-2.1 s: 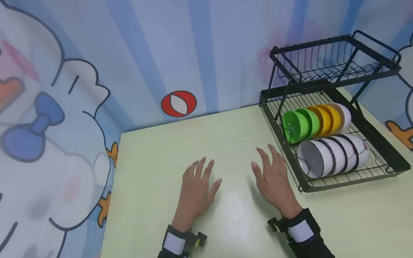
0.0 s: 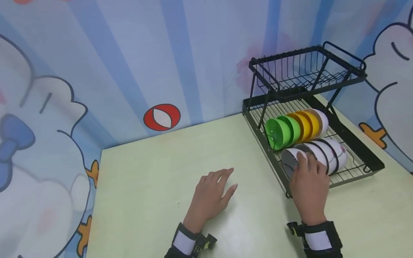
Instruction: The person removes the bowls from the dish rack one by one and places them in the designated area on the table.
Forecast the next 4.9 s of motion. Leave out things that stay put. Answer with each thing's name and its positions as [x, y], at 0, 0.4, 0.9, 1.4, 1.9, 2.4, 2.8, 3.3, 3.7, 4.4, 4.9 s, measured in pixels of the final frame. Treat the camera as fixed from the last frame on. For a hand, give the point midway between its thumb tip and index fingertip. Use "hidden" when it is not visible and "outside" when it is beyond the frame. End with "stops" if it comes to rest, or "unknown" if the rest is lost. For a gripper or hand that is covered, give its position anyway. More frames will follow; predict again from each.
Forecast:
white bowl with dark rim: [294, 161] [291, 160] [290, 161] [288, 161] [284, 159] [278, 154] [257, 150] [232, 155] [216, 155] [192, 170] [183, 175]
left hand: [232, 173] [230, 173] [233, 175] [234, 177] [233, 176] [229, 173] [221, 169] [207, 164] [194, 162] [181, 161] [172, 163]
right hand: [291, 157] [285, 159] [283, 159] [287, 156] [283, 158] [277, 153] [259, 149] [237, 149] [224, 147] [199, 155] [189, 158]

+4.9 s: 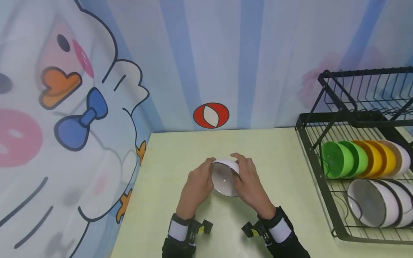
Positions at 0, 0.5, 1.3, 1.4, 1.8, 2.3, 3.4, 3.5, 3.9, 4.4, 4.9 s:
white bowl with dark rim: [225, 177] [211, 172] [187, 168] stops
left hand: [213, 161] [197, 159] [175, 166] [173, 165] [174, 162] [178, 161] [210, 162] [212, 162] [220, 164] [226, 165] [231, 167]
right hand: [230, 161] [225, 158] [246, 151] [247, 151] [248, 151] [247, 152] [254, 150] [255, 150] [265, 149] [287, 148] [322, 149]

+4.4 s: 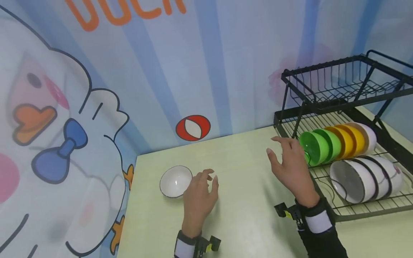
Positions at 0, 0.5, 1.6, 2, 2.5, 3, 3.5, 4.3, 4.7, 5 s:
white bowl with blue and red floral pattern: [352, 181] [352, 181] [352, 181] [343, 177] [337, 175] [336, 173] [336, 173] [332, 174] [331, 174] [330, 168]
left hand: [214, 172] [218, 172] [230, 174] [232, 174] [234, 177] [231, 175] stops
right hand: [266, 144] [297, 140] [345, 157] [345, 164] [333, 168] [326, 169] [325, 169] [323, 170] stops

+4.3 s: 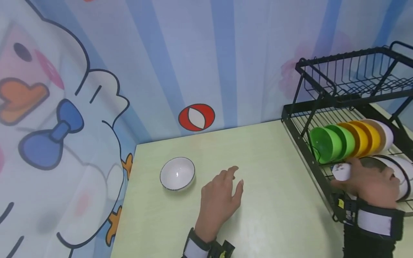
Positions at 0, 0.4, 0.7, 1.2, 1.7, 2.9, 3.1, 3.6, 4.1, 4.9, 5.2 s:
white bowl with blue and red floral pattern: [346, 173] [345, 173] [344, 168] [337, 155] [326, 148] [278, 145] [269, 147] [247, 154] [234, 158] [215, 157] [206, 158]
left hand: [237, 171] [236, 171] [236, 171] [230, 169] [226, 167] [213, 163] [213, 163] [215, 164] [219, 170] [216, 171] [212, 175]
right hand: [334, 170] [332, 168] [333, 166] [326, 152] [316, 145] [271, 141] [263, 143] [245, 147] [233, 149] [214, 150] [206, 151]

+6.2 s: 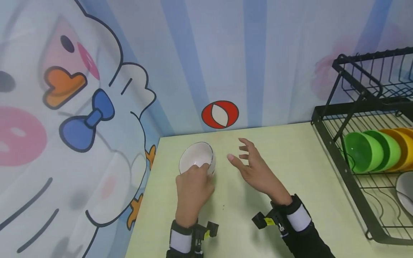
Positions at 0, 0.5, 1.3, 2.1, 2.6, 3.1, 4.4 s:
left hand: [208, 172] [205, 176] [209, 170] [215, 163] [220, 163] [228, 166] [253, 173]
right hand: [231, 146] [235, 143] [237, 144] [234, 147] [239, 148] [251, 147] [315, 137]

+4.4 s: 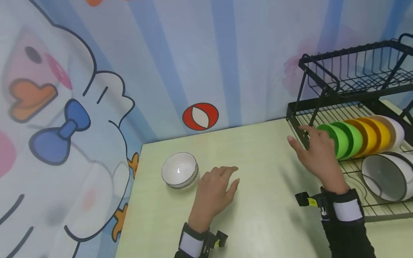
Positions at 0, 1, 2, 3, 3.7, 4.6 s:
white bowl with dark branch pattern: [386, 177] [386, 177] [372, 169] [364, 168] [356, 155] [331, 146]
left hand: [235, 171] [241, 172] [249, 179] [249, 180] [246, 178] [238, 175]
right hand: [289, 131] [364, 146] [350, 164] [349, 163] [344, 150] [317, 140]

